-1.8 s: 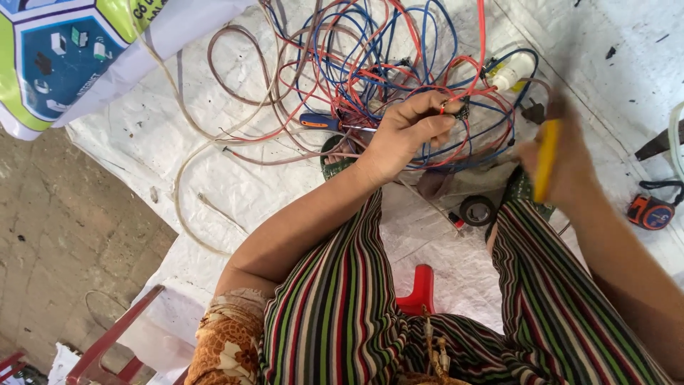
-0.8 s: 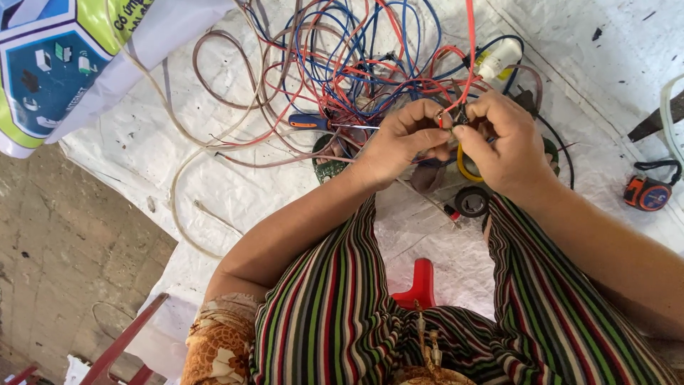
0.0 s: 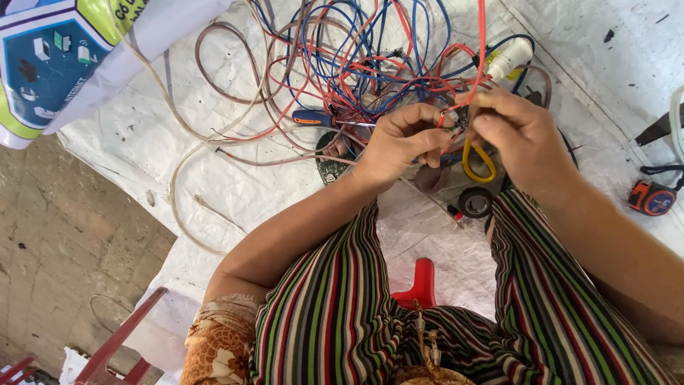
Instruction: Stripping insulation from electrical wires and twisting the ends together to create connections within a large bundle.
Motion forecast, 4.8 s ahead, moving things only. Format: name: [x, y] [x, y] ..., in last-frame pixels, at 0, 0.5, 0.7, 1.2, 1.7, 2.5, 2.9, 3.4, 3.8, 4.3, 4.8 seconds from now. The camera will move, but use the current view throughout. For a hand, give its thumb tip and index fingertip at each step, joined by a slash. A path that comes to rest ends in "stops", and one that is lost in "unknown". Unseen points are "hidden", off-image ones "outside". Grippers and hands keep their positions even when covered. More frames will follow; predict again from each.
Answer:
red electrical wire with spliced end: [473, 91] [486, 101] [486, 102] [483, 99] [479, 95] [467, 91] [474, 93] [473, 97] [482, 102] [486, 105] [479, 106]
left hand: [444, 139]/[448, 125] [443, 134]/[456, 128] [443, 136]/[454, 135] [450, 141]/[454, 135] [447, 135]/[449, 139] [442, 127]/[446, 123] [443, 128]/[455, 120] [446, 135]/[453, 127] stops
right hand: [481, 126]/[463, 104] [480, 135]/[475, 121] [481, 140]/[470, 126] [478, 134]/[475, 136] [473, 137]/[470, 131] [558, 85]/[553, 80] outside/[683, 47] [483, 119]/[476, 113] [495, 106]/[488, 107] [683, 66]/outside [536, 105]/[541, 91]

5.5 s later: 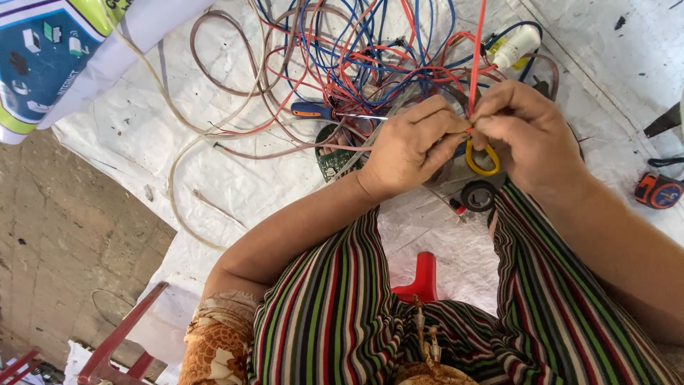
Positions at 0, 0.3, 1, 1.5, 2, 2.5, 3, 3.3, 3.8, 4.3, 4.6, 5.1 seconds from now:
red electrical wire with spliced end: [472, 98] [477, 99] [473, 97] [477, 100] [456, 101] [466, 97] stops
left hand: [457, 138]/[462, 127] [455, 134]/[458, 125] [452, 132]/[457, 117] [439, 125]/[452, 106] [444, 131]/[446, 126] [449, 128]/[447, 120] [447, 132]/[447, 126] [448, 132]/[453, 123] [440, 136]/[460, 108] [434, 136]/[455, 117] [433, 139]/[458, 117] [436, 140]/[455, 124]
right hand: [487, 127]/[486, 119] [554, 74]/[553, 78] [475, 127]/[473, 135] [486, 130]/[485, 135] [480, 104]/[458, 149] [453, 130]/[458, 134] [459, 138]/[463, 137] [459, 138]/[458, 155] [468, 129]/[473, 132] [460, 126]/[470, 134] [462, 134]/[476, 144] [470, 120]/[465, 132]

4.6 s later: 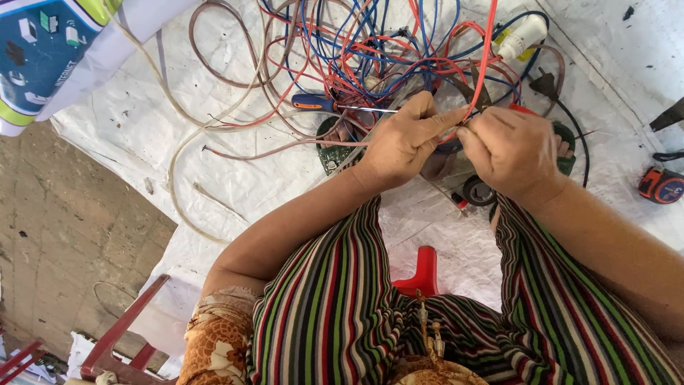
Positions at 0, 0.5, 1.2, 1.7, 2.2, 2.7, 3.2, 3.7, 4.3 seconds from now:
left hand: [436, 134]/[463, 111] [440, 135]/[460, 118] [453, 133]/[468, 119] [454, 132]/[460, 123] [455, 137]/[464, 129] [459, 140]/[458, 141] [462, 132]/[464, 126] [460, 136]/[452, 138] [449, 153]/[452, 148]
right hand: [467, 128]/[481, 139] [475, 114]/[469, 126] [489, 105]/[483, 109] [481, 126]/[467, 143] [481, 128]/[494, 139] [479, 135]/[488, 137] [481, 132]/[479, 151] [473, 129]/[486, 135] [479, 149]/[476, 138]

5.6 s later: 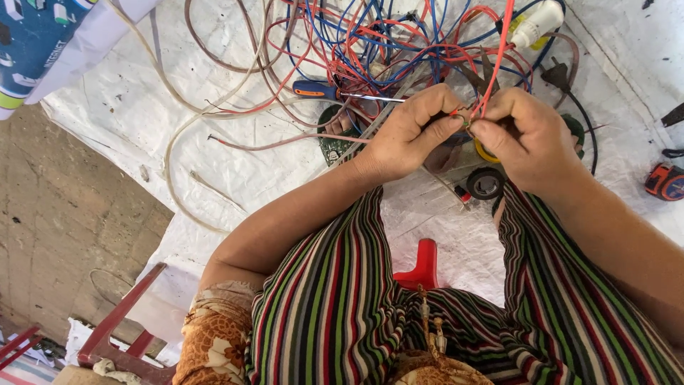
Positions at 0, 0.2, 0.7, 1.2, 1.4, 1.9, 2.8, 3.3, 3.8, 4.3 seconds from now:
red electrical wire with spliced end: [488, 91] [488, 92] [482, 85] [486, 80] [487, 79] [477, 78] [475, 83] [472, 83] [474, 85] [475, 89]
left hand: [459, 123]/[461, 123] [459, 122]/[461, 122] [474, 120]/[476, 118] [481, 110]/[476, 118] [477, 107]/[479, 113] [470, 104]/[465, 111] [467, 111]/[462, 114] [466, 111]/[467, 108] [468, 113]/[471, 108] [463, 127]/[455, 117]
right hand: [480, 131]/[490, 126] [477, 133]/[494, 128] [476, 116]/[495, 136] [495, 133]/[500, 115] [489, 118]/[475, 146] [471, 124]/[479, 118] [472, 128]/[484, 134] [472, 140]/[466, 140] [475, 135]/[465, 134] [472, 133]/[479, 128]

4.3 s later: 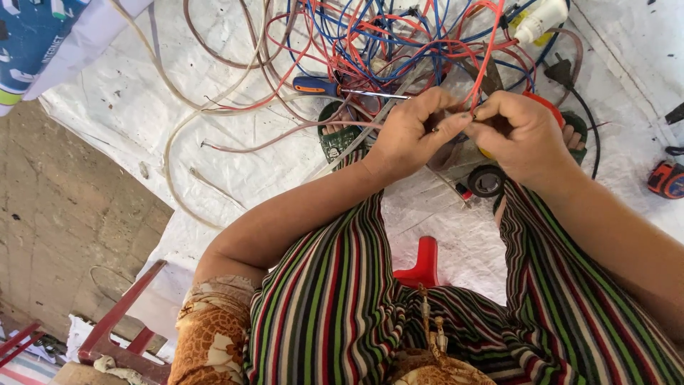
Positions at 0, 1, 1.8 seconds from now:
red electrical wire with spliced end: [477, 86] [464, 95] [466, 95]
left hand: [464, 124]/[457, 114] [450, 142]/[440, 144] [449, 137]/[442, 147]
right hand: [473, 130]/[481, 125] [463, 128]/[466, 119] [464, 138]/[468, 124]

